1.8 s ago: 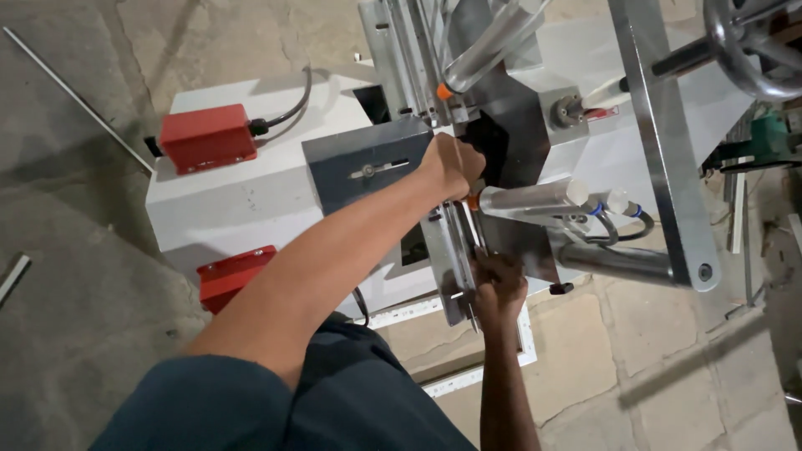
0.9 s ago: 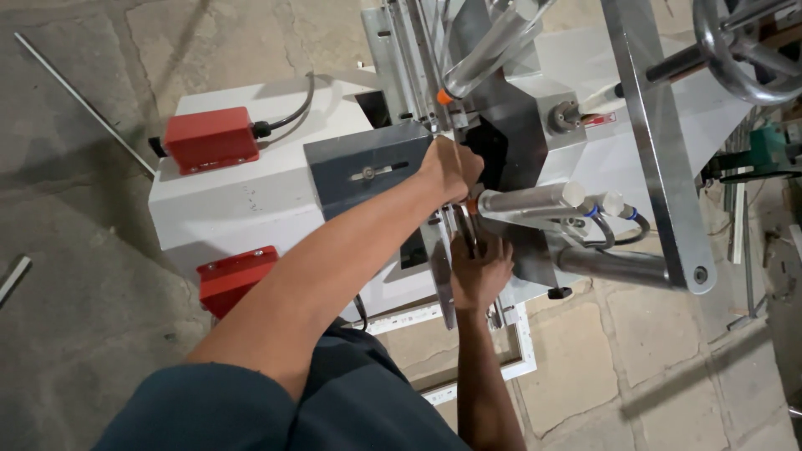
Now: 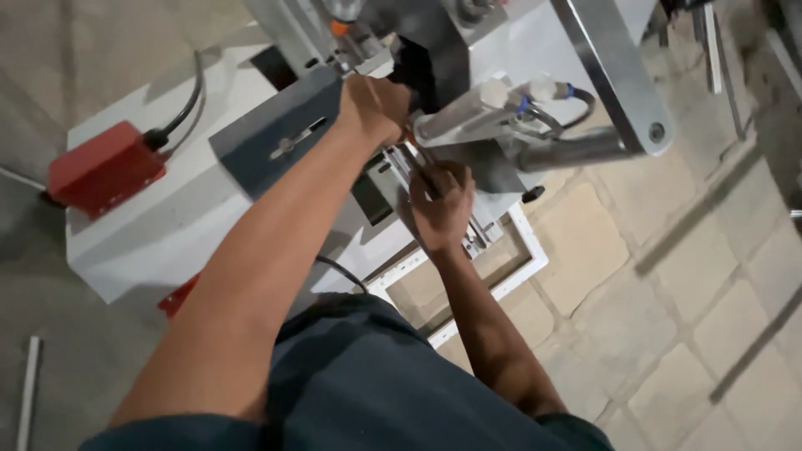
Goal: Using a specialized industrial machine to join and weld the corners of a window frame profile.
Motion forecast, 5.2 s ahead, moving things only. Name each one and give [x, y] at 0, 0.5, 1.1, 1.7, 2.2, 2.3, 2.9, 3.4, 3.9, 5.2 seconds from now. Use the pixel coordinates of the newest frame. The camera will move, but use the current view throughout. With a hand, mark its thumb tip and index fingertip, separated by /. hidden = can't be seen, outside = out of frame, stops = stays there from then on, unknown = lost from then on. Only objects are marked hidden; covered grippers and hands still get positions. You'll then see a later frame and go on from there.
narrow window profile strip: [422, 169] [415, 158] [422, 148] [440, 156] [438, 152] [437, 152] [437, 148] [428, 143] [422, 141] [445, 140]
left hand: [392, 129]/[385, 119] [378, 119]/[371, 109] [393, 122]/[397, 84] [411, 114]/[414, 90] [410, 110]/[407, 103] [413, 111]/[410, 104] [414, 110]/[409, 101] [405, 104]/[399, 90] [404, 110]/[397, 84] [406, 86]/[398, 77]
right hand: [419, 177]/[427, 173] [428, 169]/[432, 160] [452, 170]/[455, 160] [444, 167]/[471, 145] [439, 160]/[460, 143] [435, 165]/[458, 143] [430, 157]/[447, 142] [425, 152]/[441, 138] [420, 151]/[428, 142] [429, 158]/[438, 142]

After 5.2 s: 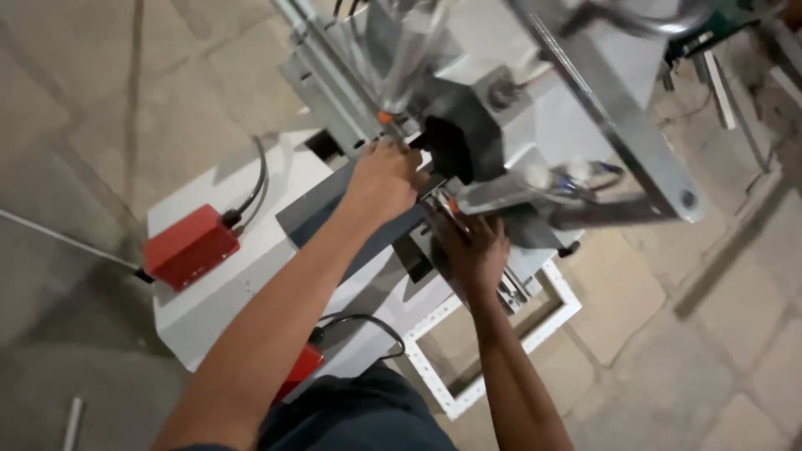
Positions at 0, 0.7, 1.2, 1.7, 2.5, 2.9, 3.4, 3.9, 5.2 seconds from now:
narrow window profile strip: [456, 223] [476, 249] [473, 244] [469, 246] [473, 248] [472, 254] [463, 254] [466, 263] [481, 258]
left hand: [421, 178]/[414, 170] [466, 195]/[473, 193] [463, 199]/[467, 191] [464, 268]/[446, 245] [454, 273]/[447, 232] [469, 277]/[440, 228] [471, 291]/[439, 229] [444, 280]/[441, 247] [471, 208]/[468, 194]
right hand: [441, 239]/[449, 225] [462, 254]/[474, 253] [461, 247]/[476, 249] [476, 243]/[485, 231] [476, 259]/[480, 228] [472, 266]/[469, 245] [459, 248]/[452, 226] [473, 251]/[463, 234] [481, 246]/[483, 236]

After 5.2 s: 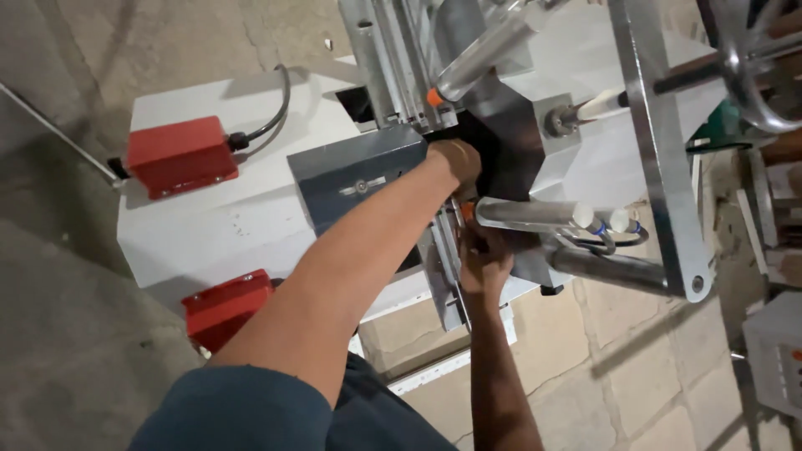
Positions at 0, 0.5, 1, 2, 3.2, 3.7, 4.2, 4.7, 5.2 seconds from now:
narrow window profile strip: [460, 244] [469, 232] [471, 212] [466, 219] [472, 231] [471, 223] [473, 226] [473, 223] [470, 235]
left hand: [461, 194]/[460, 180] [463, 172]/[462, 166] [464, 153]/[462, 147] [467, 166]/[464, 156] [457, 207]/[459, 195] [459, 228]/[444, 213] [440, 225]/[443, 213] [450, 235]/[451, 206] [442, 240]/[457, 213]
right hand: [466, 233]/[470, 224] [468, 228]/[470, 224] [474, 210]/[473, 210] [458, 226]/[474, 210] [455, 219]/[463, 204] [463, 223]/[471, 209] [463, 220]/[489, 212] [462, 222]/[485, 212] [460, 231]/[470, 212]

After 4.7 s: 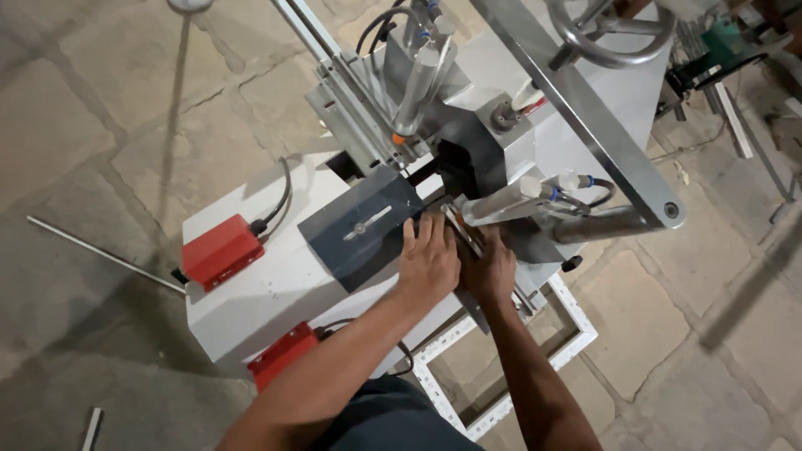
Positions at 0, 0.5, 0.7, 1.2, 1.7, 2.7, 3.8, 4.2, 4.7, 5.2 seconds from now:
narrow window profile strip: [469, 239] [467, 250] [467, 250] [470, 251] [492, 238] [477, 258] stops
left hand: [450, 255]/[444, 230] [444, 261]/[451, 234] [450, 243]/[452, 222] [442, 196]/[442, 199] [377, 219]/[374, 202] [178, 298]/[169, 288] [171, 299]/[158, 291] [165, 304]/[158, 305] [166, 291]/[157, 285] [311, 254]/[310, 247]
right hand: [459, 242]/[477, 228] [458, 249]/[461, 230] [459, 250]/[462, 227] [467, 251]/[478, 246] [494, 252]/[498, 243] [475, 264]/[484, 252] [476, 263]/[482, 253] [477, 264]/[481, 254] stops

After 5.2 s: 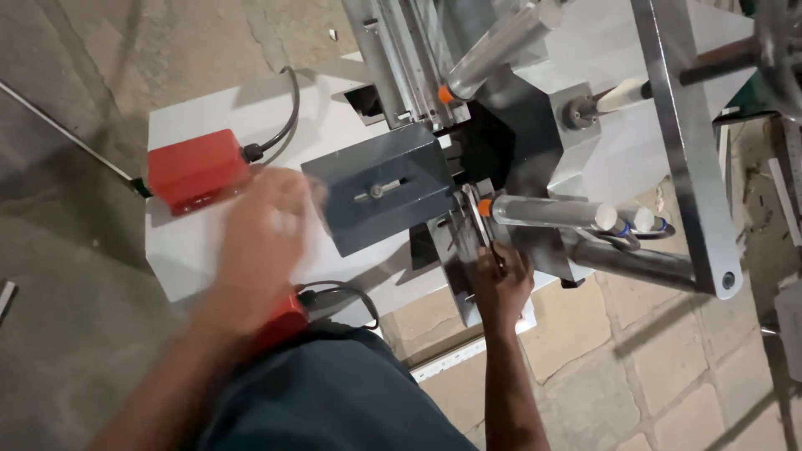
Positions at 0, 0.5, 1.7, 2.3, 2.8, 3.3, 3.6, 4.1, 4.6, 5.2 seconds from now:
narrow window profile strip: [486, 238] [476, 234] [480, 234] [489, 236] [491, 239] [487, 229] [479, 228] [485, 230] [479, 225] [480, 223]
left hand: [308, 199]/[309, 190] [457, 239]/[453, 238] [467, 228]/[458, 234] [472, 230]/[467, 225] [457, 233]/[469, 221] [469, 239]/[480, 221] [462, 182]/[467, 173] [460, 178]/[462, 167] [467, 182]/[467, 170] [466, 192]/[463, 181]
right hand: [483, 252]/[495, 245] [479, 256]/[482, 238] [483, 250]/[482, 239] [494, 256]/[491, 243] [492, 251]/[493, 236] [489, 255]/[491, 239] [487, 246]/[489, 232] [477, 253]/[497, 241] [466, 234]/[492, 224] [463, 216]/[493, 204]

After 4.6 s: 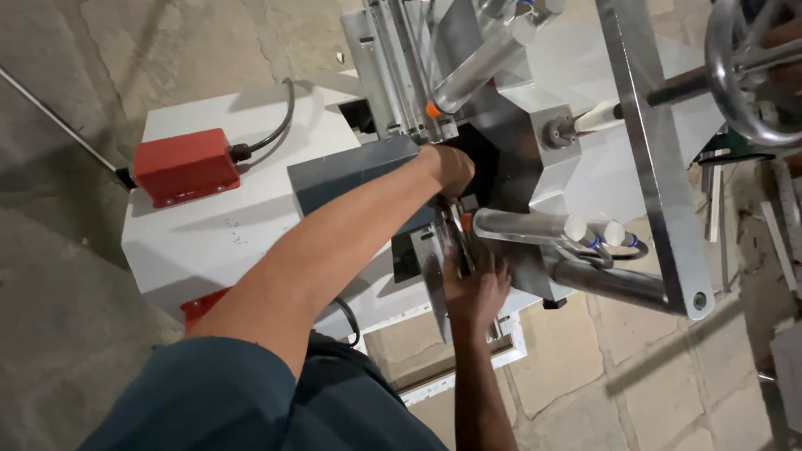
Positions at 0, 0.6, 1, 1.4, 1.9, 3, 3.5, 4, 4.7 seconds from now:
narrow window profile strip: [461, 246] [462, 243] [458, 238] [466, 250] [460, 245] [460, 265] [458, 259] [456, 265] [460, 255]
left hand: [449, 202]/[450, 191] [449, 213]/[445, 202] [466, 208]/[455, 193] [458, 219]/[461, 205] [424, 275]/[435, 240] [449, 322]/[442, 241] [450, 318]/[441, 247] [441, 312]/[437, 260] [306, 262]/[300, 233]
right hand: [449, 254]/[474, 244] [445, 237]/[474, 225] [447, 239]/[470, 232] [452, 239]/[470, 235] [453, 250]/[465, 231] [464, 260]/[464, 240] [457, 260]/[465, 242] [435, 263]/[425, 241] [461, 264]/[464, 248]

